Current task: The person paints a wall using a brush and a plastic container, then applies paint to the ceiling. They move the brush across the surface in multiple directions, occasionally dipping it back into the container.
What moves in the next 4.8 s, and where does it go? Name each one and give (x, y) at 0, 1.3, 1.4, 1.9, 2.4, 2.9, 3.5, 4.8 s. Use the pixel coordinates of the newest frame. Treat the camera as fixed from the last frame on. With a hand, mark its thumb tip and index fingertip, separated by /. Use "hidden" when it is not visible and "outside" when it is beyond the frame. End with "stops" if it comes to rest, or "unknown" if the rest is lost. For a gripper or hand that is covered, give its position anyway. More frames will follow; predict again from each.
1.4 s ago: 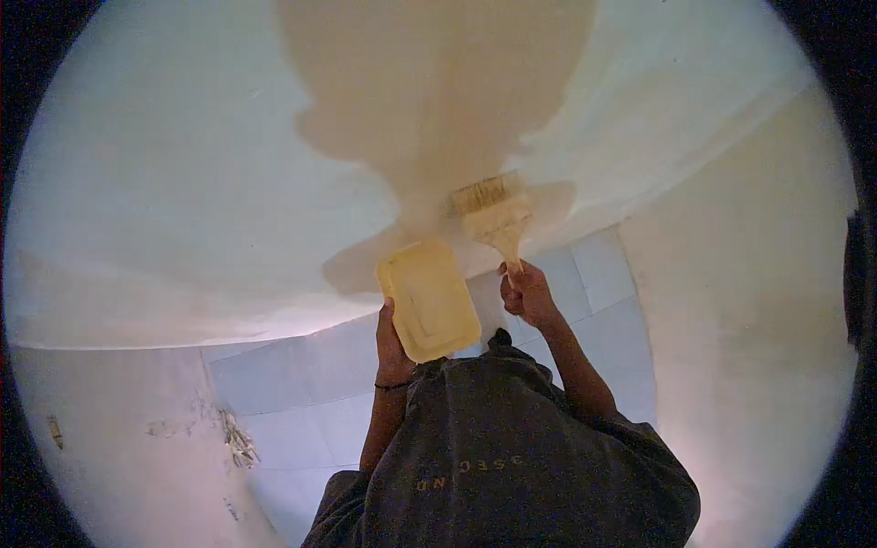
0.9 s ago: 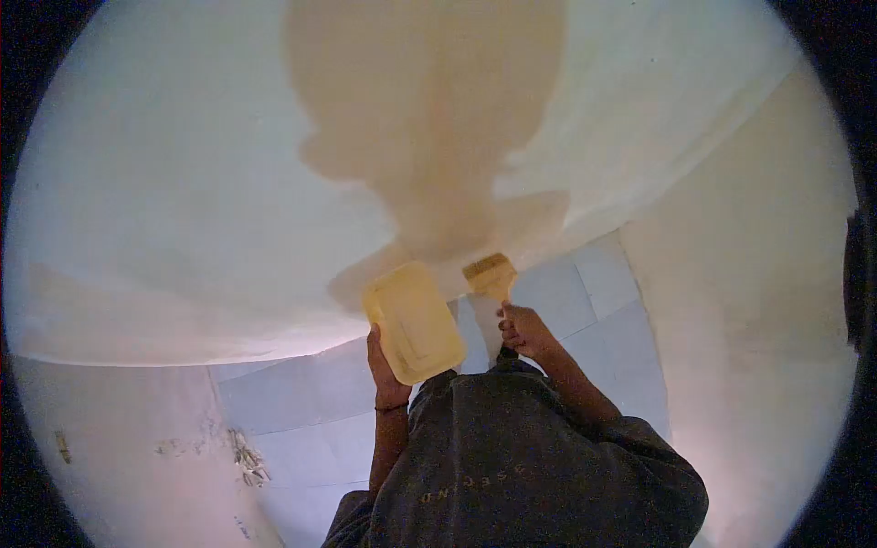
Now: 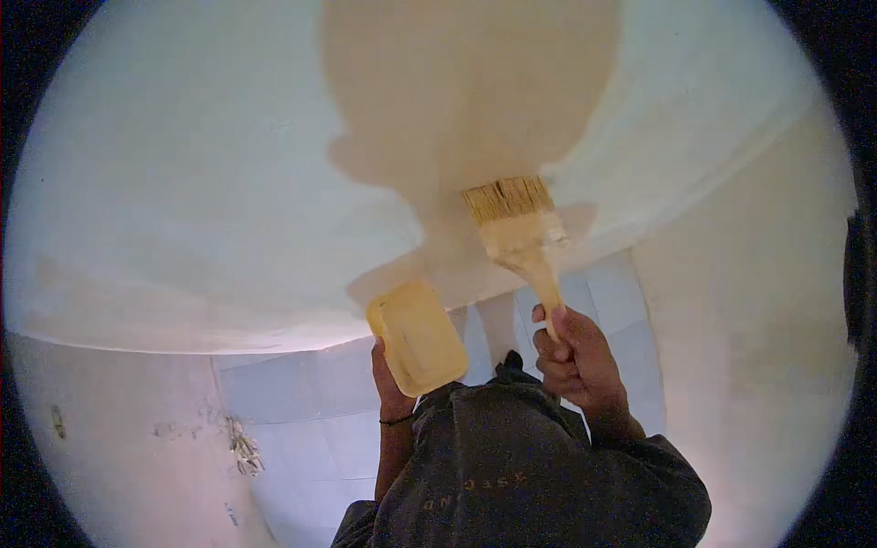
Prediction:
wide paint brush: (523, 240) (509, 254) (509, 252) (492, 259) (481, 292) (483, 284) (467, 282) (428, 348)
yellow plastic container: (417, 337) (435, 349) stops
left hand: (379, 338)/(402, 317) (394, 343)/(422, 325) (394, 343)/(422, 325) (388, 345)/(416, 326) (391, 344)/(418, 328) (393, 344)/(418, 329) (394, 346)/(417, 330) (402, 357)/(408, 333)
right hand: (567, 304)/(540, 318) (520, 335)/(508, 334) (516, 331)/(525, 317) (503, 331)/(516, 317) (533, 352)/(507, 364) (547, 346)/(524, 364) (479, 346)/(477, 358) (455, 378)/(450, 391)

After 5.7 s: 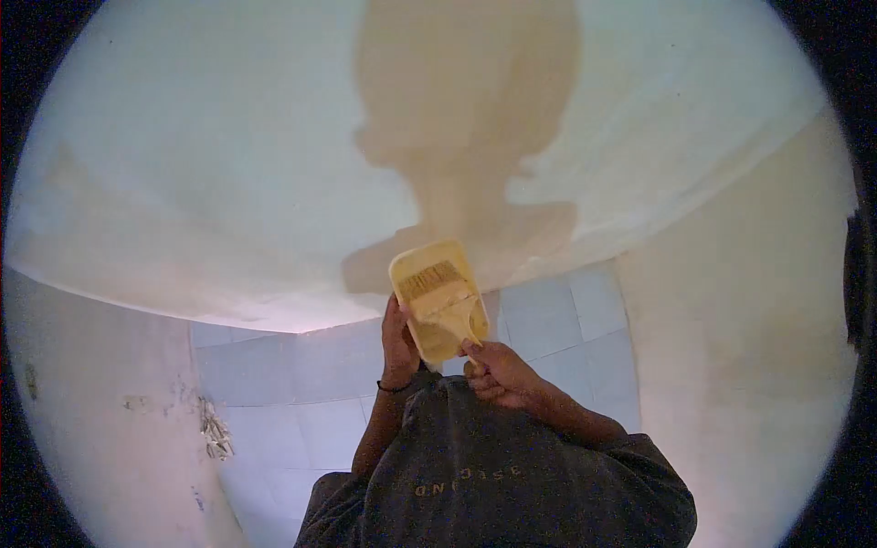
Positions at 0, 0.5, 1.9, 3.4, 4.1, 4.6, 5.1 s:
wide paint brush: (445, 304) (432, 279) (487, 221) (483, 258) (478, 204) (389, 208) (560, 164)
yellow plastic container: (440, 301) (431, 286) (443, 315) (406, 309) (403, 300) (416, 309) (430, 292)
left hand: (404, 305)/(408, 283) (396, 291)/(400, 273) (411, 312)/(425, 300) (366, 308)/(384, 297) (363, 296)/(384, 287) (377, 299)/(397, 289) (402, 283)/(426, 273)
right hand: (468, 340)/(463, 354) (463, 311)/(456, 326) (503, 266)/(494, 284) (491, 288)/(491, 299) (471, 263)/(477, 279) (441, 272)/(455, 260) (604, 221)/(613, 222)

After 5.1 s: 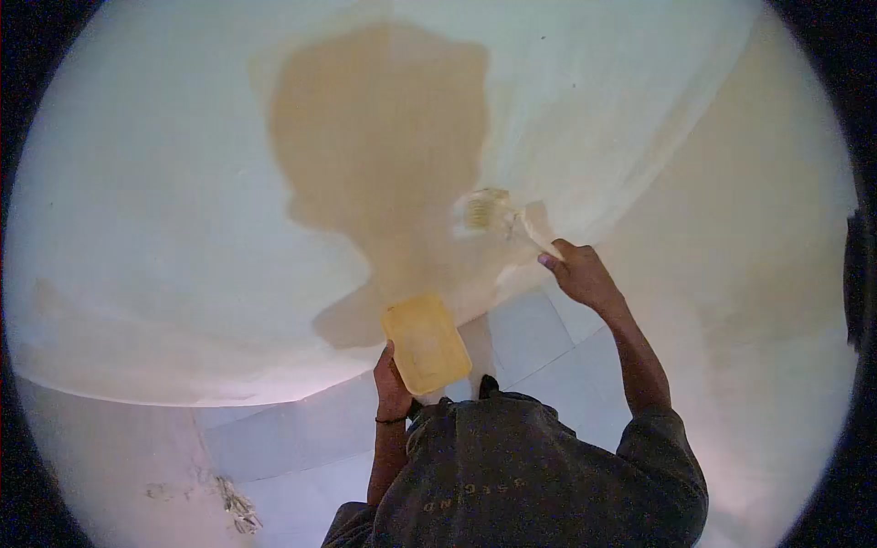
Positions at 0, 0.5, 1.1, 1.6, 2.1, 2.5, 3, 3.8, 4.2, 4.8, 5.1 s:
wide paint brush: (508, 221) (501, 198) (485, 190) (476, 303) (587, 270) (826, 273) (631, 291) (657, 173) outside (601, 116) (615, 76)
yellow plastic container: (426, 344) (454, 336) (436, 341) (438, 348) (514, 359) (607, 411) (617, 317) (664, 221) (564, 187) (585, 203) (590, 171)
left hand: (403, 342)/(419, 330) (426, 338)/(437, 328) (416, 348)/(417, 341) (409, 357)/(419, 345) (479, 362)/(488, 349) (576, 404)/(585, 387) (600, 304)/(599, 301) (634, 189)/(631, 201) (541, 171)/(527, 171) (564, 205)/(557, 192) (572, 173)/(562, 162)
right hand: (551, 258)/(559, 256) (540, 243)/(539, 236) (497, 234)/(481, 241) (491, 328)/(487, 338) (598, 292)/(594, 308) (822, 345)/(804, 357) (636, 303)/(632, 316) (674, 205)/(670, 219) (671, 27)/(668, 44) (617, 144)/(619, 163) (635, 100)/(639, 115)

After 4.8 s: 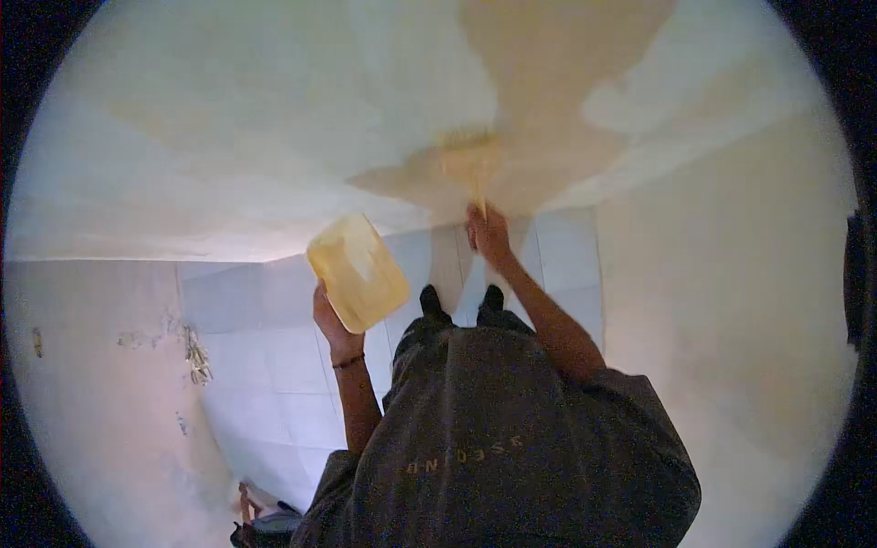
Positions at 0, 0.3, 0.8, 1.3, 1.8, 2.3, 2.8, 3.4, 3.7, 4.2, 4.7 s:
wide paint brush: (471, 164) (462, 140) (443, 88) (412, 68) (415, 187) (414, 101) (447, 187) (409, 88) (433, 247) (506, 2) (444, 227)
yellow plastic container: (358, 273) (345, 262) (341, 257) (336, 258) (338, 264) (347, 275) (347, 272) (320, 269) (331, 273) (333, 253) (340, 270)
left hand: (320, 282)/(333, 264) (307, 275)/(322, 256) (298, 272)/(316, 250) (304, 272)/(313, 256) (303, 277)/(316, 259) (314, 289)/(327, 272) (316, 285)/(329, 266) (283, 280)/(302, 261) (295, 283)/(311, 266) (299, 262)/(314, 247) (298, 279)/(318, 261)
right hand: (469, 201)/(470, 217) (472, 174)/(467, 193) (449, 152)/(453, 168) (428, 128)/(423, 156) (422, 205)/(424, 223) (405, 167)/(399, 175) (460, 214)/(457, 230) (409, 166)/(409, 182) (434, 245)/(436, 258) (454, 114)/(443, 134) (451, 236)/(449, 252)

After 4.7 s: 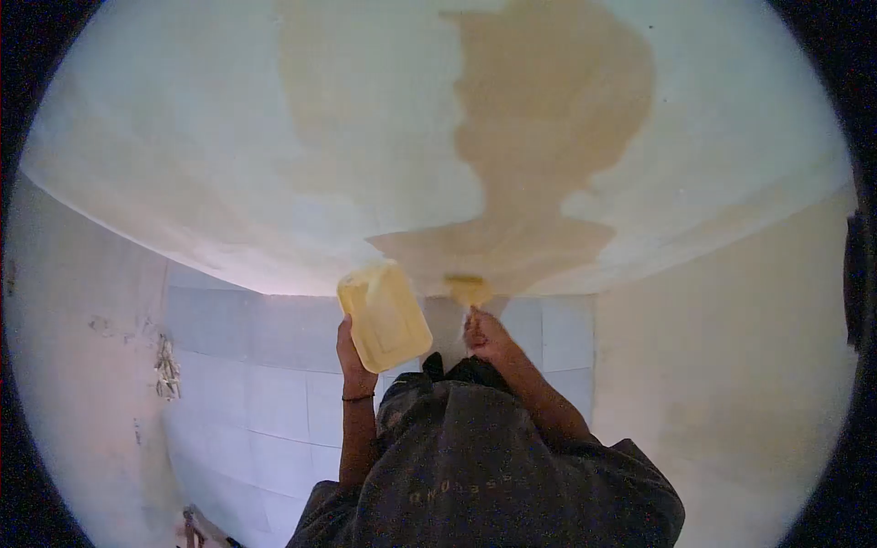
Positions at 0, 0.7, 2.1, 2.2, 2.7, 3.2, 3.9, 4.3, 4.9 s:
wide paint brush: (470, 292) (509, 255) (559, 255) (509, 280) (468, 339) (442, 292) (465, 335) (460, 332) (462, 326)
yellow plastic container: (385, 316) (385, 300) (428, 304) (433, 320) (424, 297) (435, 283) (460, 334) (443, 302) (457, 323)
left hand: (346, 318)/(363, 305) (339, 296)/(367, 280) (381, 299)/(404, 290) (382, 303)/(406, 293) (383, 310)/(393, 284) (400, 303)/(394, 280) (430, 346)/(427, 320) (411, 321)/(407, 295) (424, 338)/(422, 307)
right hand: (475, 300)/(473, 313) (516, 288)/(508, 304) (561, 317)/(541, 329) (516, 366)/(509, 361) (493, 396)/(496, 409) (474, 340)/(467, 362) (490, 367)/(479, 383) (487, 364)/(478, 382) (484, 361)/(473, 378)

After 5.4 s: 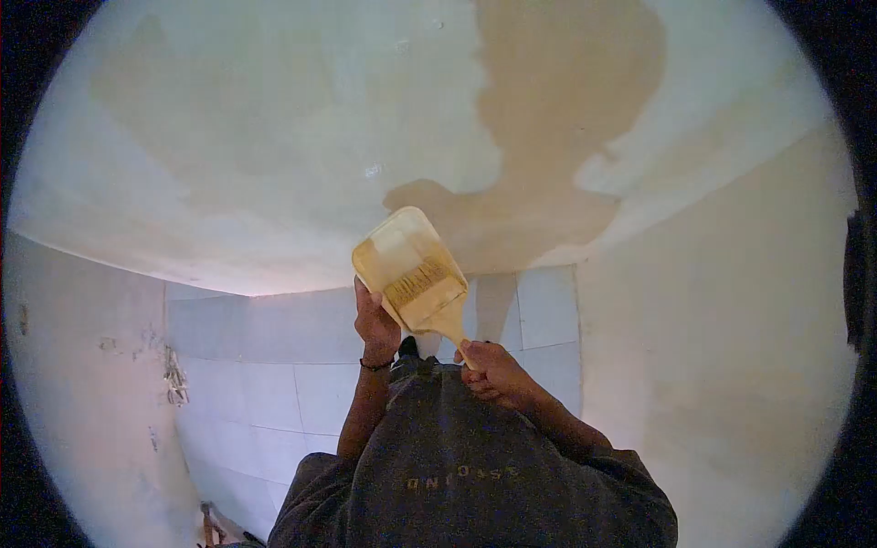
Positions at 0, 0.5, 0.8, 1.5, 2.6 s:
wide paint brush: (434, 306) (429, 310) (432, 308) (423, 283) (444, 275)
yellow plastic container: (408, 267) (425, 308) (422, 290) (422, 283) (422, 249)
left hand: (372, 292)/(370, 260) (388, 333)/(386, 293) (391, 312)/(385, 279) (386, 300)/(385, 269) (402, 273)/(381, 241)
right hand: (466, 342)/(459, 362) (453, 356)/(444, 375) (460, 345)/(452, 364) (446, 321)/(438, 339) (476, 312)/(483, 325)

